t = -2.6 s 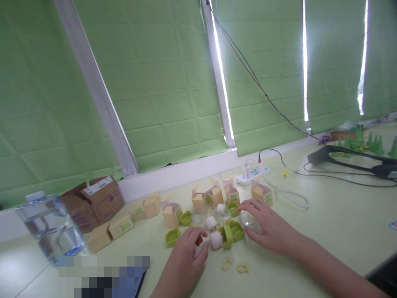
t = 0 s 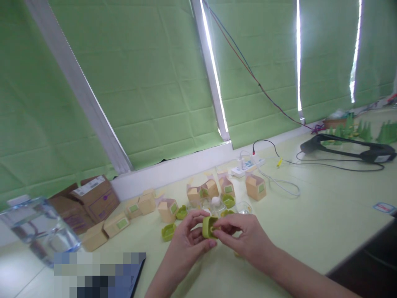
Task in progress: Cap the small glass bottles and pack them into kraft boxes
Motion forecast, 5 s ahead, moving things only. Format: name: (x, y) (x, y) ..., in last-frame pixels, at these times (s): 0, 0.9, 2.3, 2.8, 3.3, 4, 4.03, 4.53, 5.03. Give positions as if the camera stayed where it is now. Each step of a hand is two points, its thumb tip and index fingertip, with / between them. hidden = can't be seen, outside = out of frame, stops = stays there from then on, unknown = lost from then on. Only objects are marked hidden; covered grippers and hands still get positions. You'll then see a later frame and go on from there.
green plastic outer cap: (209, 228) (219, 231) (213, 224) (220, 225) (224, 221) (220, 224) (219, 224) (210, 233) (209, 238)
yellow cord loop: (212, 229) hidden (215, 221) hidden hidden hidden hidden hidden hidden
left hand: (217, 243)/(207, 218) (220, 250)/(214, 223) (216, 238)/(212, 213) (218, 239)/(216, 215) (221, 238)/(216, 213) (219, 236)/(217, 216) (219, 236)/(217, 216) (218, 239)/(217, 216) (222, 242)/(220, 223)
right hand: (216, 233)/(213, 231) (220, 232)/(219, 240) (217, 227)/(212, 227) (220, 229)/(221, 236) (222, 224)/(226, 233) (218, 228)/(222, 231) (218, 228)/(221, 231) (217, 230)/(217, 238) (217, 232)/(216, 238)

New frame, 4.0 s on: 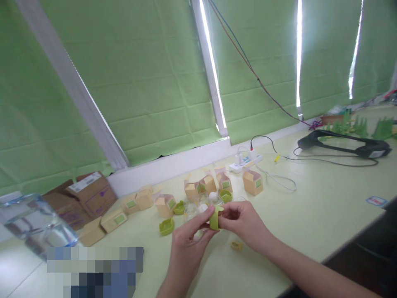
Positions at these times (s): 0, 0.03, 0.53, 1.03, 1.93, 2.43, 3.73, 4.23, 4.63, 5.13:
green plastic outer cap: (215, 219) (215, 218) (215, 222) (218, 224) (207, 240) (211, 242) (208, 240) (210, 243) (218, 244) (216, 245)
yellow cord loop: hidden hidden hidden hidden hidden (212, 243) (208, 239) (201, 245) (202, 246) (203, 248)
left hand: (216, 230)/(213, 210) (216, 230)/(214, 210) (214, 233)/(214, 211) (218, 236)/(216, 218) (213, 251)/(207, 225) (220, 255)/(207, 228) (216, 254)/(204, 224) (217, 258)/(207, 226) (211, 246)/(212, 258) (202, 243)/(202, 257)
right hand: (214, 223)/(218, 225) (214, 223)/(218, 225) (213, 224)/(213, 232) (213, 226)/(212, 232) (212, 242)/(215, 249) (217, 246)/(220, 249) (213, 241)/(211, 238) (215, 233)/(211, 228) (216, 234)/(216, 242) (217, 236)/(220, 243)

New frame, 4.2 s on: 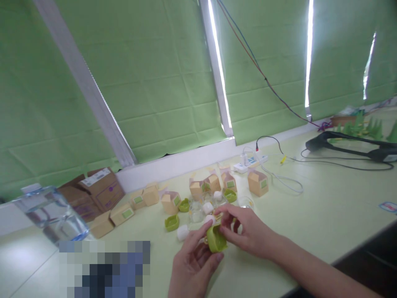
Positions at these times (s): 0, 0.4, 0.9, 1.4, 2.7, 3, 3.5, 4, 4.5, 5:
green plastic outer cap: (216, 239) (223, 241) (221, 242) (216, 241) (198, 238) (194, 237) (202, 243) (204, 241) (206, 243) (202, 242)
yellow cord loop: (207, 241) (207, 242) (209, 244) (209, 243) (189, 251) (186, 246) (192, 244) (194, 244) (196, 247) (196, 250)
white inner cap: (209, 220) (209, 220) (209, 220) (209, 220) (205, 221) (205, 223) (210, 237) (211, 232) (212, 234) (212, 241)
left hand: (223, 253)/(213, 223) (217, 242)/(217, 254) (208, 239)/(208, 252) (209, 244)/(209, 255) (203, 244)/(198, 226) (203, 243)/(192, 227) (210, 251)/(203, 231) (211, 250)/(205, 228) (212, 253)/(206, 231) (211, 246)/(205, 227)
right hand: (221, 230)/(217, 225) (221, 232)/(221, 239) (222, 233)/(225, 240) (218, 241)/(207, 225) (206, 229)/(198, 221) (210, 238)/(201, 215) (214, 245)/(208, 230) (214, 237)/(212, 225) (211, 239)/(213, 230) (214, 252)/(211, 240)

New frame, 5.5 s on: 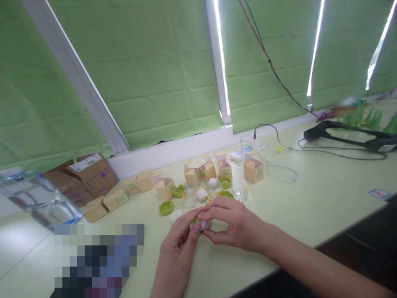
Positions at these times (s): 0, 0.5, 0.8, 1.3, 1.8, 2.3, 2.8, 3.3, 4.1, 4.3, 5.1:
white inner cap: (205, 223) (203, 220) (203, 221) (204, 215) (204, 221) (204, 225) (205, 224) (203, 225) (203, 216) (202, 217) (198, 219)
small glass bottle: (241, 193) (241, 193) (241, 193) (241, 193) (241, 193) (241, 193) (241, 193) (241, 193) (241, 193) (241, 193) (226, 200)
left hand: (200, 226)/(201, 212) (197, 223)/(191, 204) (194, 223)/(190, 208) (200, 224)/(193, 207) (198, 224)/(194, 209) (196, 221)/(195, 210) (196, 223)/(196, 214) (195, 223)/(195, 211) (199, 224)/(194, 206) (207, 229)/(196, 206) (197, 225)/(193, 209)
right hand: (207, 229)/(203, 227) (207, 232)/(197, 217) (204, 233)/(197, 216) (204, 223)/(199, 207) (204, 232)/(196, 222) (203, 234)/(194, 223) (206, 233)/(194, 217) (206, 232)/(199, 223) (202, 228)/(198, 210) (204, 221)/(196, 208) (230, 212)/(214, 193)

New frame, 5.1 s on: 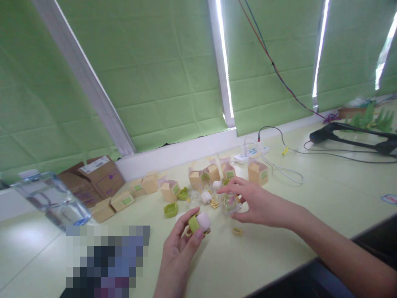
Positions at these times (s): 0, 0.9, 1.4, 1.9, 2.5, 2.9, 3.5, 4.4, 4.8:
green plastic outer cap: (194, 224) (198, 223) (204, 226) (208, 227) (245, 192) stops
green plastic outer cap: (229, 199) (229, 199) (229, 199) (229, 199) (229, 199) (229, 199) (228, 200) (206, 228) (208, 232)
yellow cord loop: (188, 232) (189, 228) (195, 227) hidden hidden hidden hidden hidden hidden
yellow cord loop: (238, 232) (238, 232) (238, 232) (238, 232) (238, 232) (238, 232) (236, 233) (211, 218) (208, 228)
small glass bottle: (231, 203) (213, 222) (214, 224) (217, 226) (247, 195) stops
left hand: (203, 227)/(199, 211) (204, 231)/(194, 212) (200, 229)/(200, 211) (204, 229)/(204, 213) (210, 237)/(217, 231) (212, 240)/(221, 236) (225, 206)/(231, 208) (205, 239)/(201, 217) (204, 240)/(206, 216)
right hand: (236, 214)/(219, 195) (217, 232)/(202, 211) (213, 239)/(201, 212) (212, 243)/(197, 214) (240, 200)/(238, 187) (236, 208)/(235, 205) (243, 239)/(241, 232) (212, 225)/(210, 221) (212, 233)/(205, 231)

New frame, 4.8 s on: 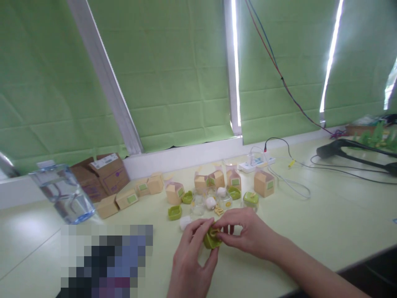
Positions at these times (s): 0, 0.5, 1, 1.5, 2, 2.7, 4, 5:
green plastic outer cap: (212, 238) (217, 239) (218, 241) (220, 239) (221, 242) (223, 240) (214, 239) (212, 234)
yellow cord loop: (214, 233) hidden hidden hidden hidden (210, 242) hidden hidden
white inner cap: (210, 203) (210, 203) (210, 203) (210, 203) (210, 203) (210, 203) (209, 201) (219, 209)
left hand: (210, 245)/(213, 220) (220, 252)/(216, 225) (223, 252)/(219, 226) (222, 253)/(215, 223) (215, 239)/(216, 253) (206, 241)/(209, 252) (216, 240)/(215, 228) (215, 236)/(209, 223)
right hand: (218, 238)/(212, 235) (222, 241)/(222, 242) (222, 246)/(217, 244) (223, 235)/(236, 245) (223, 237)/(233, 246) (225, 234)/(225, 243) (212, 205)/(211, 200) (217, 216)/(221, 205)

